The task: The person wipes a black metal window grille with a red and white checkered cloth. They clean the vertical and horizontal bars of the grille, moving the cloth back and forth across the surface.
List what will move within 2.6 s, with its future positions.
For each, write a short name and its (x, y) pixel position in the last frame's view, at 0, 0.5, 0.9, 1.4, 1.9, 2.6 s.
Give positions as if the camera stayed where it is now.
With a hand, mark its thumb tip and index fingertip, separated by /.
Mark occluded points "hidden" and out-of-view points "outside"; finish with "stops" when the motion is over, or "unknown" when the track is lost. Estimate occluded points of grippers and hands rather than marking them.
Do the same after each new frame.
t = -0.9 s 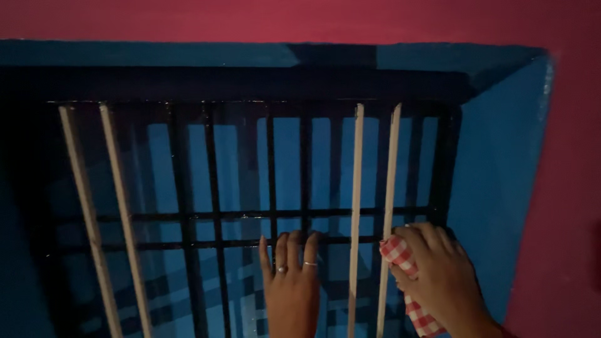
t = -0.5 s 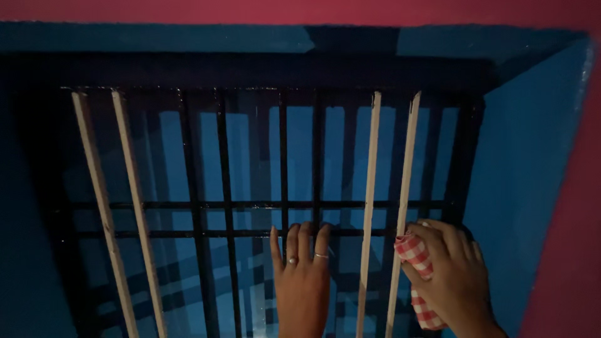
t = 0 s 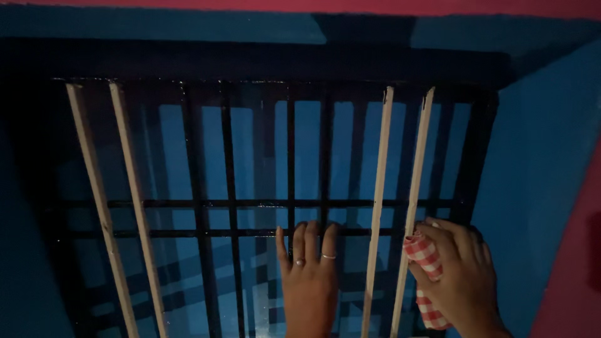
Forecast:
red and white checkered cloth: (428, 278) (494, 187) (401, 141) (386, 237) (398, 169) (384, 253)
left hand: (321, 254)/(328, 226) (323, 251)/(332, 223) (323, 249)/(334, 221) (325, 246)/(334, 221) (324, 250)/(336, 222) (328, 238)/(335, 216)
right hand: (409, 264)/(422, 228) (474, 161)/(516, 119) (375, 137)/(401, 93) (370, 227)/(383, 195) (382, 155)/(411, 119) (364, 249)/(390, 222)

